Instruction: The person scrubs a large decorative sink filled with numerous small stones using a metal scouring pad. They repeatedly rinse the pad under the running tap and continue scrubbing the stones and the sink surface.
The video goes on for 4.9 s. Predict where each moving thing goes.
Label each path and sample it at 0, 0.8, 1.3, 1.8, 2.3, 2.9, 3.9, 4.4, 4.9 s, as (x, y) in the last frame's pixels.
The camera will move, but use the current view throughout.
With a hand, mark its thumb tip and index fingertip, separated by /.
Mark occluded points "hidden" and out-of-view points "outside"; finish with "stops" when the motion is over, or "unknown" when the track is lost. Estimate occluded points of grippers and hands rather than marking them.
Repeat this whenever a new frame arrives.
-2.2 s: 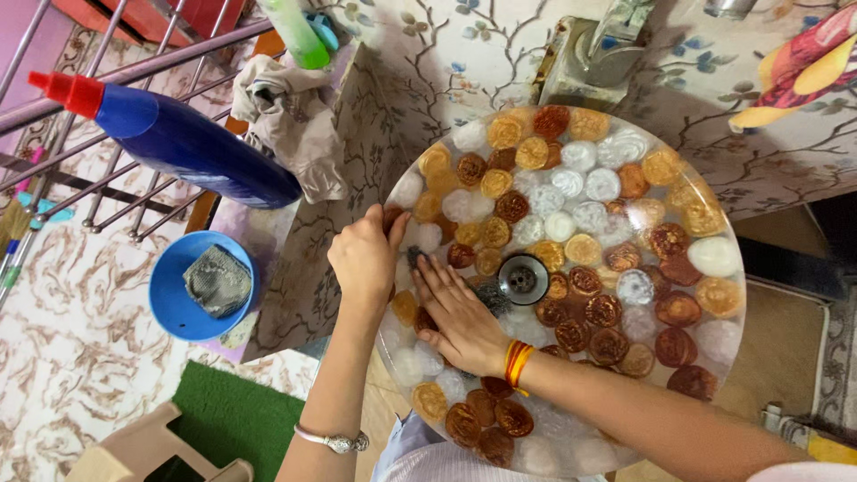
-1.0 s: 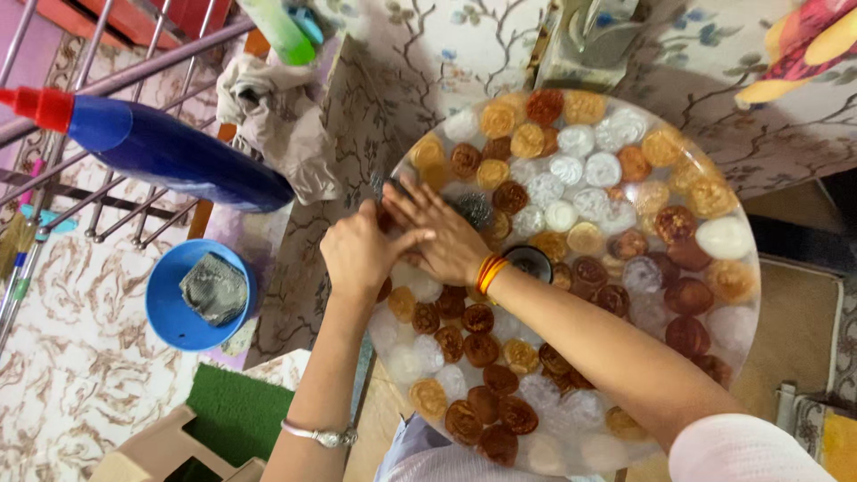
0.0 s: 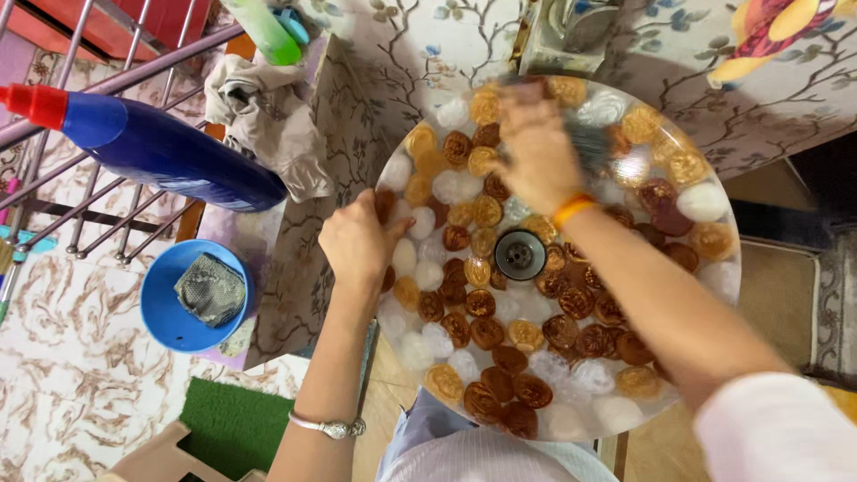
dark metal scouring pad: (573, 134) (610, 121) (569, 335) (511, 230) (577, 325) (464, 302) (534, 364) (589, 346) (705, 301)
left hand: (410, 222)/(372, 212) (405, 219)/(371, 214) (401, 214)/(370, 214) (401, 217)/(373, 216) (406, 216)/(373, 214) (403, 206)/(372, 203) (396, 202)/(363, 206) stops
right hand: (490, 159)/(525, 93) (520, 111)/(568, 50) (486, 329)/(510, 272) (477, 214)/(497, 161) (492, 348)/(481, 293) (430, 291)/(433, 231) (465, 374)/(470, 325) (498, 347)/(509, 291) (602, 322)/(607, 267)

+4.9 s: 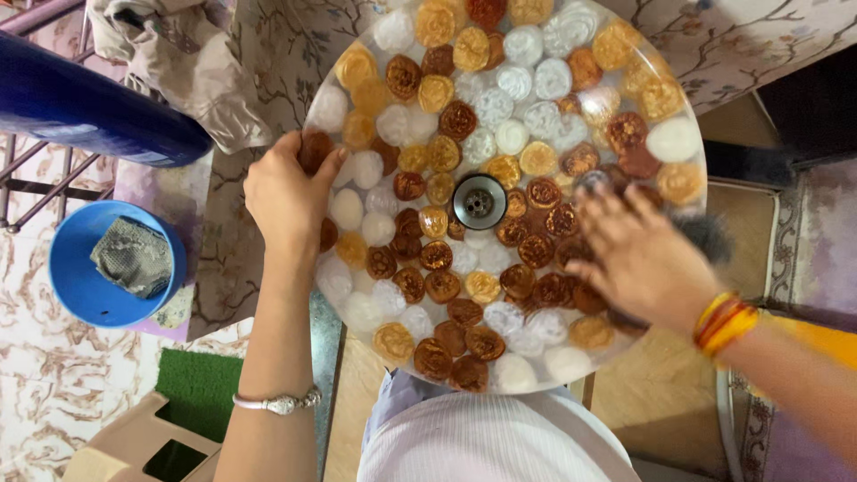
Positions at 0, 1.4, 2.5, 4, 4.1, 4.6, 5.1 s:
dark metal scouring pad: (676, 248) (675, 184) (649, 284) (661, 223) (656, 155) (650, 187) (643, 148)
left hand: (344, 152)/(309, 158) (594, 335)/(608, 282) (609, 352)/(624, 292) (610, 352)/(626, 291) (607, 357)/(626, 293) stops
right hand: (571, 275)/(578, 217) (670, 210)/(737, 173) (680, 227)/(700, 245) (686, 153)/(698, 191) (666, 90)/(680, 125) (655, 141)/(664, 141) (653, 95)/(675, 123)

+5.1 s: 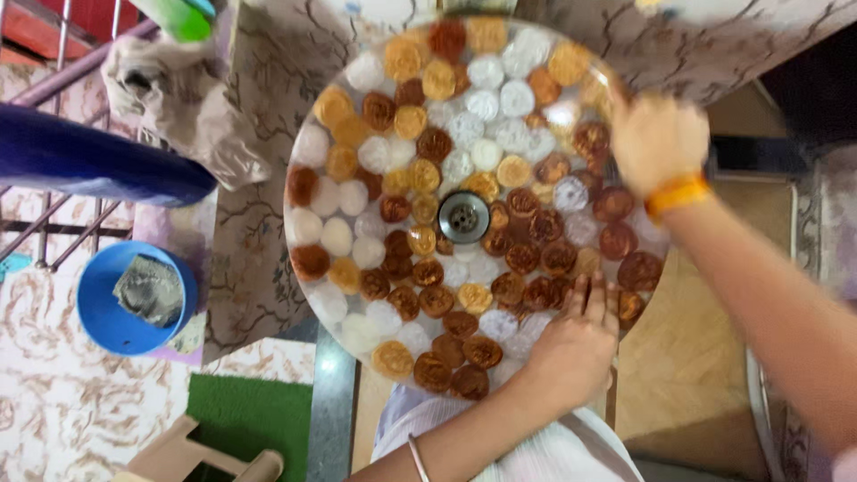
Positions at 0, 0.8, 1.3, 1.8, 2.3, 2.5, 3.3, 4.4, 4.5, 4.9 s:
dark metal scouring pad: (611, 154) (627, 267) (594, 109) (635, 254) (582, 111) (585, 67) (457, 100) (390, 179) (407, 166) (390, 124)
left hand: (594, 357)/(603, 289) (586, 355)/(597, 283) (600, 377)/(610, 287) (592, 372)/(595, 290) (608, 384)/(611, 293) (617, 380)/(623, 287) (492, 320)/(494, 290) (358, 213)/(324, 176) stops
right hand: (612, 104)/(640, 128) (629, 192)/(667, 215) (568, 54)/(609, 62) (634, 179)/(670, 200) (554, 52)/(600, 68) (510, 33)/(556, 33) (437, 147)/(440, 119) (381, 178)/(361, 130) (387, 183)/(362, 140) (334, 158)/(335, 143)

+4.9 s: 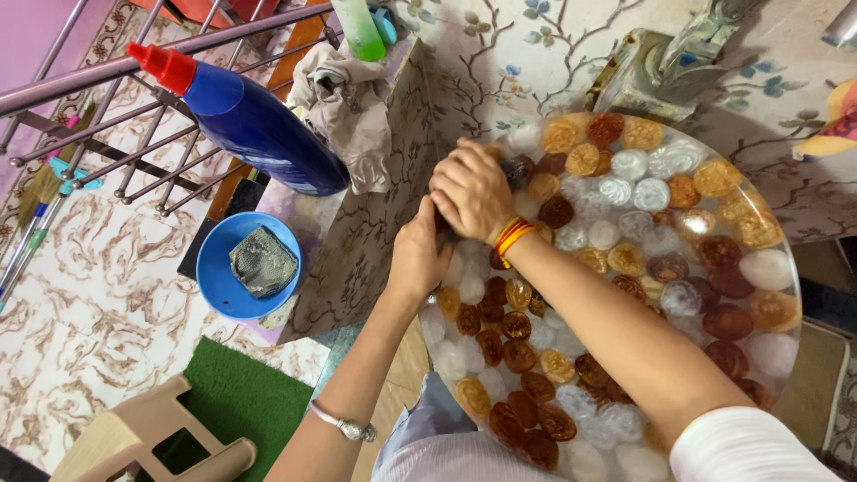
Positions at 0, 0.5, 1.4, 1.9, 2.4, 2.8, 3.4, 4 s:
dark metal scouring pad: (506, 174) (569, 142) (549, 173) (562, 367) (517, 337) (497, 376) (482, 383) (495, 372)
left hand: (450, 241)/(436, 203) (456, 228)/(444, 193) (449, 207)/(440, 189) (443, 202)/(440, 180) (445, 197)/(443, 175) (443, 195)/(444, 163) (444, 203)/(440, 172) (446, 206)/(440, 174)
right hand: (446, 188)/(449, 175) (531, 107)/(542, 122) (519, 154)/(556, 112) (500, 364)/(502, 303) (463, 335)/(463, 282) (464, 387)/(448, 331) (453, 410)/(421, 383) (462, 429)/(445, 419)

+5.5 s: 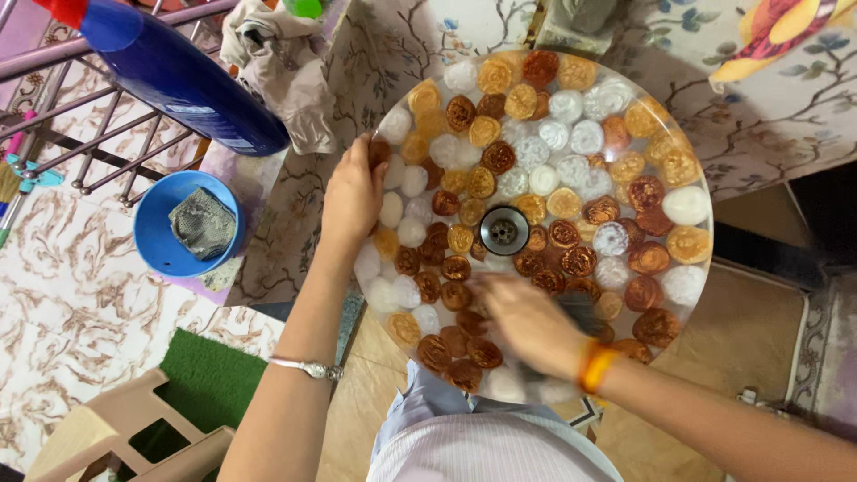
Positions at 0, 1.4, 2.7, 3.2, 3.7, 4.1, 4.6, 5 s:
dark metal scouring pad: (562, 321) (590, 286) (550, 282) (543, 275) (594, 259) (556, 306) (597, 291) (573, 325)
left hand: (384, 164)/(367, 132) (473, 236)/(479, 202) (470, 217)/(476, 215) (468, 219)/(476, 215) (465, 224)/(474, 216) (465, 219)/(473, 210) (465, 215)/(469, 212) (454, 219)/(465, 207)
right hand: (503, 314)/(488, 280) (545, 240)/(540, 239) (506, 243)/(504, 238) (502, 234)/(502, 231) (546, 226)/(528, 217) (510, 266)/(515, 266) (536, 269)/(576, 230) (496, 287)/(547, 248)

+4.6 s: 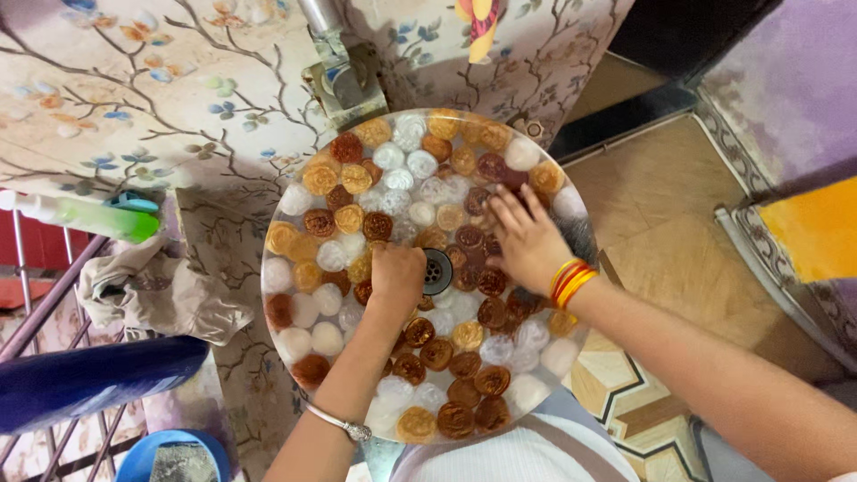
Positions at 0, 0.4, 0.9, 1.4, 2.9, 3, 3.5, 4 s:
dark metal scouring pad: (542, 252) (548, 290) (560, 302) (556, 283) (510, 341) (543, 317) (549, 361) (568, 354)
left hand: (408, 273)/(409, 268) (402, 283)/(402, 267) (403, 278)/(402, 259) (402, 284)/(402, 266) (393, 259)/(404, 230) stops
right hand: (488, 272)/(491, 221) (472, 310)/(483, 249) (503, 300)/(513, 279) (502, 295)/(509, 271) (436, 342)/(466, 289) (467, 317)/(502, 263) (448, 363)/(483, 310) (476, 351)/(495, 313)

